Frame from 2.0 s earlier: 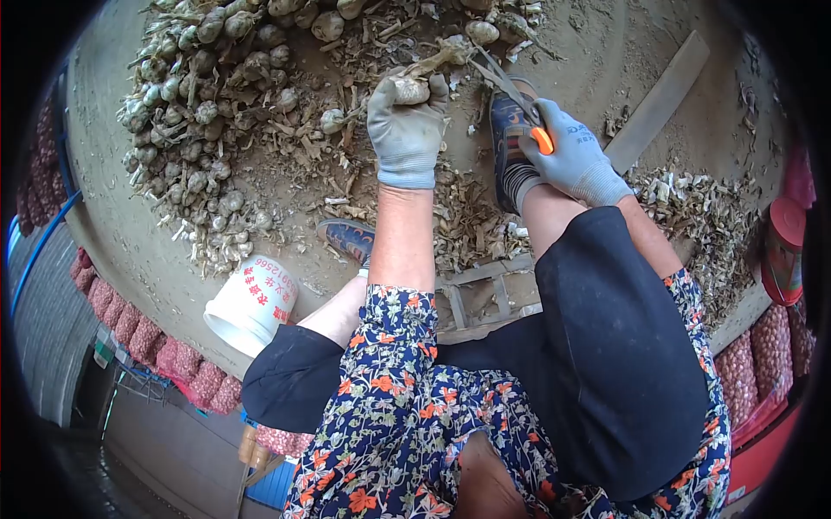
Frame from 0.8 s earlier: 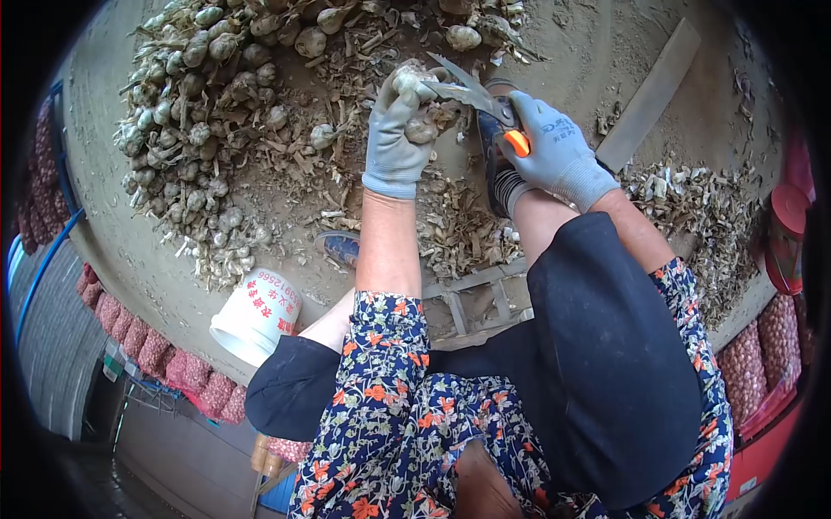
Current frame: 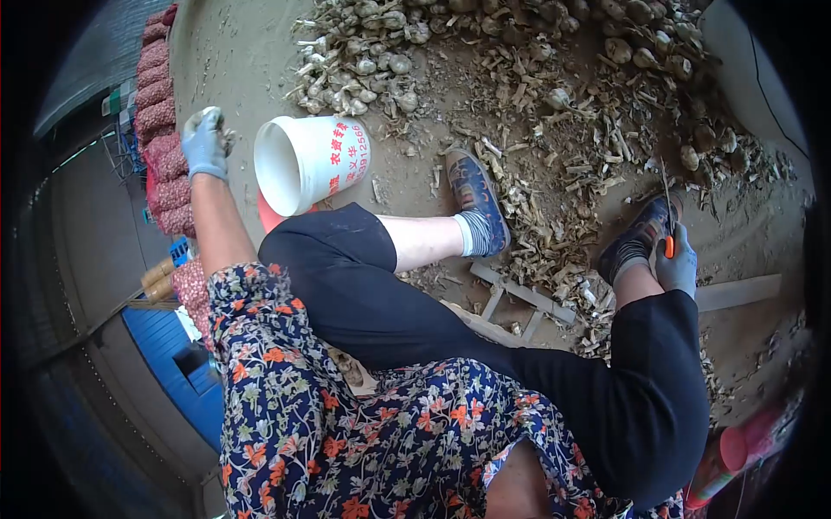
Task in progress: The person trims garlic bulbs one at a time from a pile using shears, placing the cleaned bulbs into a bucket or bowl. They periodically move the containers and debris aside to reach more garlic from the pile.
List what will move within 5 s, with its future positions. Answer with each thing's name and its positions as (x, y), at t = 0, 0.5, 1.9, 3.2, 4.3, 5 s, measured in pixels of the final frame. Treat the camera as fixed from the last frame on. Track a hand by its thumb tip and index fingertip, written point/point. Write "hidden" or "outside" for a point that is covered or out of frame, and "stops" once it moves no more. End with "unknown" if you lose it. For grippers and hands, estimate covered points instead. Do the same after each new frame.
orange-handled shears: (670, 223) (590, 142) (483, 81) (485, 117) (514, 125) (486, 103)
garlic bulb: hidden (404, 103) (411, 62) (417, 106) hidden hidden
garlic bulb: (406, 100) (406, 100) (406, 100) (406, 100) (415, 67) (442, 88)
left hand: (217, 109)/(209, 110) (400, 108)/(386, 108) (407, 71)/(414, 52) (435, 119)/(433, 95) (415, 74)/(402, 59) (441, 102)/(417, 70)
right hand: (663, 238)/(675, 224) (601, 167)/(606, 145) (491, 103)/(492, 71) (488, 133)/(499, 112) (511, 146)/(525, 132) (495, 121)/(499, 94)

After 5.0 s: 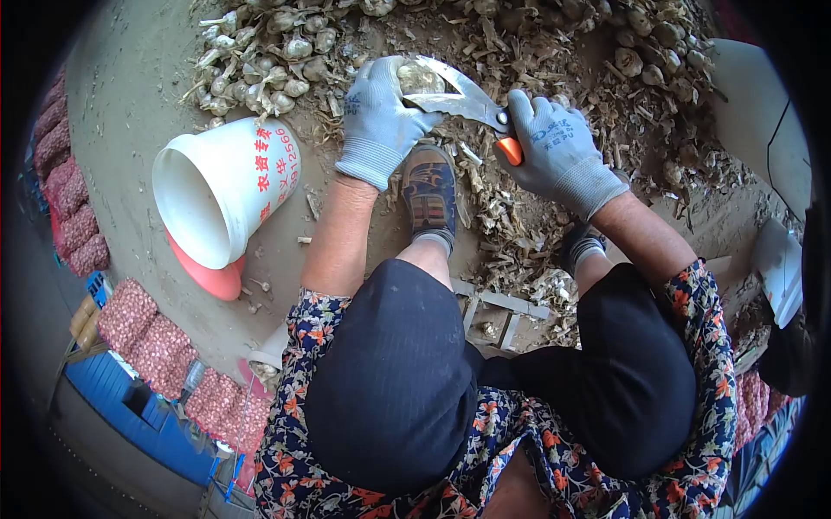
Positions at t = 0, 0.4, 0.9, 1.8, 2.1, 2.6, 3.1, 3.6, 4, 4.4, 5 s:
orange-handled shears: (500, 119) (538, 113) (515, 128) (499, 141) (524, 142) (499, 131) (476, 119) (505, 143) (497, 141) (497, 141) (520, 153)
garlic bulb: (419, 82) (439, 95) (433, 95) (416, 107) hidden hidden hidden hidden hidden hidden hidden
garlic bulb: hidden hidden hidden hidden hidden (317, 77) (397, 92) (416, 90) (431, 111) (429, 115) (163, 211)
left hand: (438, 112)/(408, 63) (463, 119)/(431, 74) (462, 118)/(432, 80) (396, 90)/(424, 83) (161, 193)/(142, 204) (338, 72)/(327, 76) (419, 103)/(391, 83) (416, 105)/(407, 69) (446, 133)/(437, 85) (443, 148)/(435, 90) (186, 185)/(169, 188)
right hand: (510, 143)/(520, 110) (544, 139)/(555, 120) (523, 152)/(538, 131) (483, 171)/(495, 184) (510, 174)/(518, 180) (497, 163)/(508, 147) (469, 148)/(481, 143) (500, 171)/(516, 155) (508, 162)/(521, 135) (503, 163)/(513, 126) (525, 175)/(533, 158)

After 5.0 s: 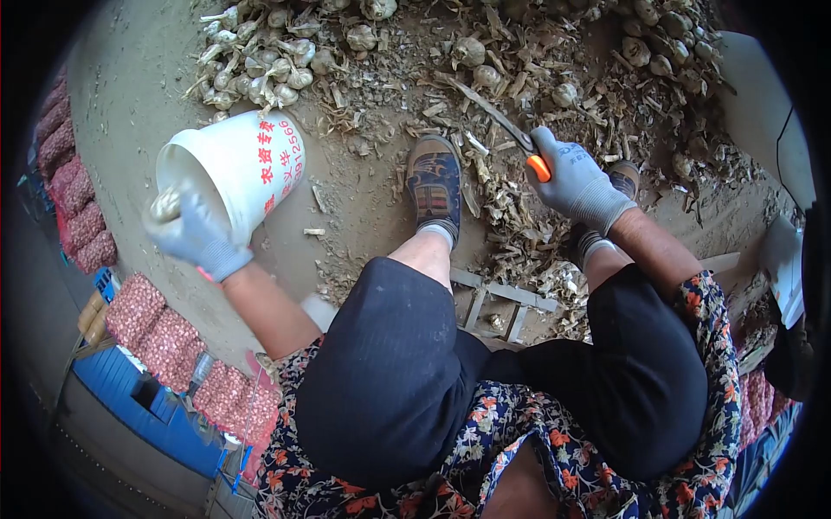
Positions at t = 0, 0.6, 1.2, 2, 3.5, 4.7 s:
orange-handled shears: (526, 143) (522, 126) (534, 126) (516, 127) (564, 98) (529, 130)
garlic bulb: (361, 38) (396, 64) (437, 74) (455, 94) hidden hidden
garlic bulb: (469, 52) (469, 52) (469, 52) (469, 52) (450, 54) (449, 99)
left hand: (189, 180)/(171, 183) (416, 72)/(388, 50) (452, 89)/(435, 57) (471, 122)/(469, 83) (458, 68)/(448, 50) (472, 120)/(460, 84)
right hand: (532, 165)/(539, 148) (529, 148)/(536, 128) (531, 150)/(547, 135) (522, 151)/(536, 125) (568, 125)/(576, 111) (530, 156)/(548, 139)

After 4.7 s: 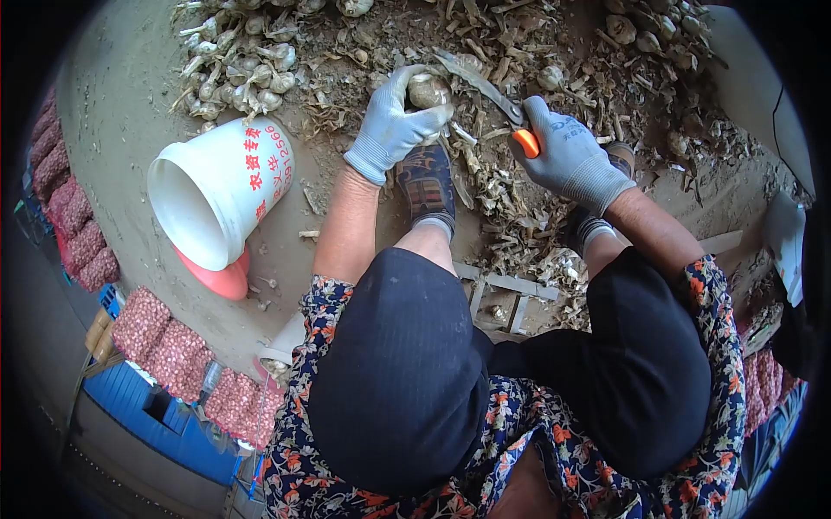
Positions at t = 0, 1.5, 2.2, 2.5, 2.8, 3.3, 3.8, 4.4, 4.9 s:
orange-handled shears: (514, 115) (496, 122) (530, 148) (544, 165) (578, 148) (580, 133) (574, 134) (545, 118) (516, 138)
garlic bulb: (428, 91) (422, 98) (458, 110) hidden hidden hidden hidden (459, 111) hidden
small garlic bulb: (468, 64) (468, 64) (468, 64) (468, 64) (494, 65) hidden hidden hidden hidden
garlic bulb: (551, 78) (551, 78) (551, 78) (551, 78) (551, 78) (539, 71) (520, 70) (478, 67) (345, 100)
left hand: (453, 110)/(439, 75) (437, 120)/(419, 91) (461, 120)/(460, 87) (469, 38)/(466, 53) (510, 66)/(507, 53) (542, 92)/(530, 55) (536, 87)/(518, 56) (470, 78)/(479, 46) (364, 106)/(352, 84)
right hand: (516, 142)/(534, 123) (495, 147)/(512, 129) (533, 170)/(548, 158) (550, 188)/(565, 174) (579, 175)/(593, 165) (570, 157)/(576, 158) (563, 160)/(576, 143) (542, 144)/(558, 119) (519, 160)/(530, 141)

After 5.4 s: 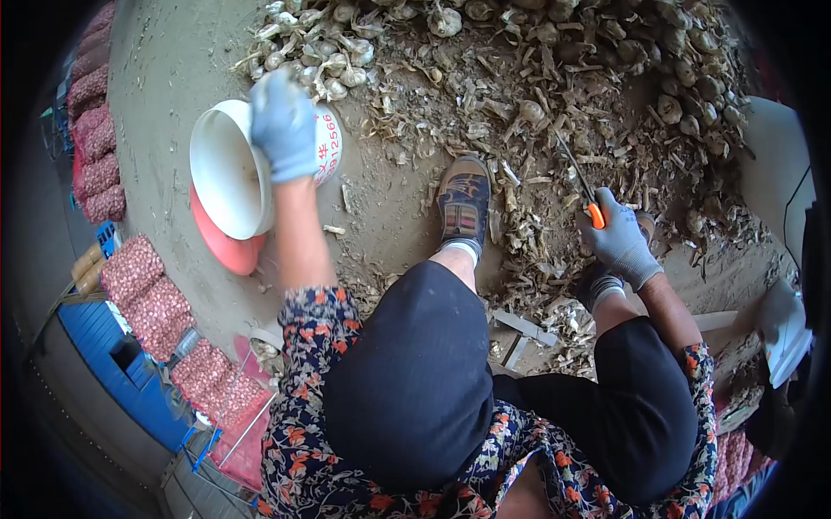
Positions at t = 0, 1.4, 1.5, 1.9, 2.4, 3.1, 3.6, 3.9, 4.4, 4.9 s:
orange-handled shears: (588, 195) (608, 187) (603, 189) (591, 180) (585, 188) (551, 191) (580, 185) (567, 185) (553, 186) (571, 192)
garlic bulb: hidden (434, 107) (440, 130) (440, 130) (440, 130) (462, 123) (505, 132) (509, 142) (504, 148) (171, 196)
small garlic bulb: hidden hidden hidden (374, 97) (199, 266) hidden hidden hidden hidden hidden
left hand: (294, 85)/(289, 72) (446, 115)/(431, 94) (383, 89)/(358, 78) (392, 110)/(366, 93) (202, 255)/(187, 268) (472, 130)/(460, 114) (499, 145)/(496, 114) (523, 171)/(520, 129) (512, 180)/(527, 133) (198, 173)/(177, 171)
right hand: (582, 215)/(596, 207) (592, 214)/(605, 213) (589, 216)/(601, 217) (583, 208)/(587, 207) (574, 217)/(584, 209) (547, 213)/(560, 189) (567, 208)/(584, 197) (564, 209)/(580, 187) (554, 205)/(572, 184) (568, 207)/(578, 191)

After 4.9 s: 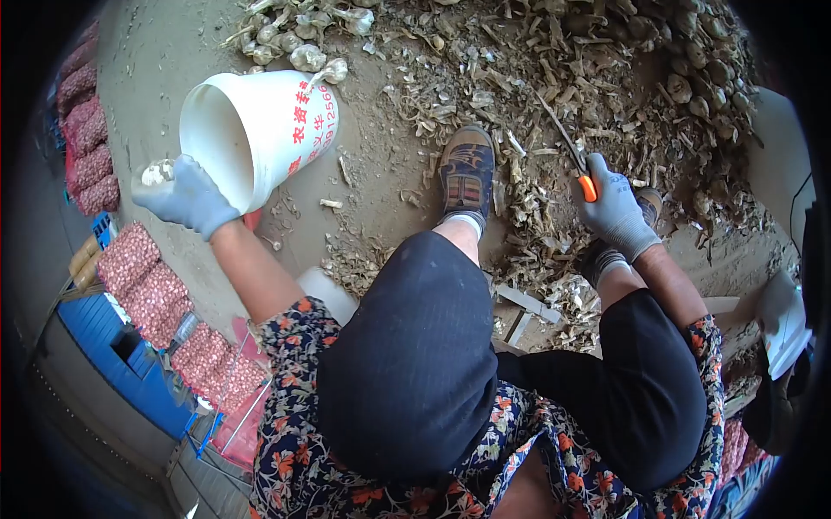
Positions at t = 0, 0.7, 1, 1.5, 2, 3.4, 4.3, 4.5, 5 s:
orange-handled shears: (580, 165) (558, 147) (553, 133) (562, 146) (566, 175) (738, 318) (683, 487) outside hidden
garlic bulb: (335, 70) (411, 66) (484, 82) (505, 95) (479, 107) (227, 177) hidden hidden hidden
left hand: (186, 149)/(164, 149) (420, 76)/(416, 58) (497, 114)/(485, 60) (513, 122)/(500, 78) (447, 70)/(472, 81) (238, 166)/(229, 165) outside outside outside
right hand: (577, 180)/(588, 163) (566, 171)/(570, 140) (563, 161)/(574, 119) (565, 174)/(582, 151) (554, 210)/(554, 206) (702, 312)/(700, 305) (692, 492)/(694, 483) outside unknown

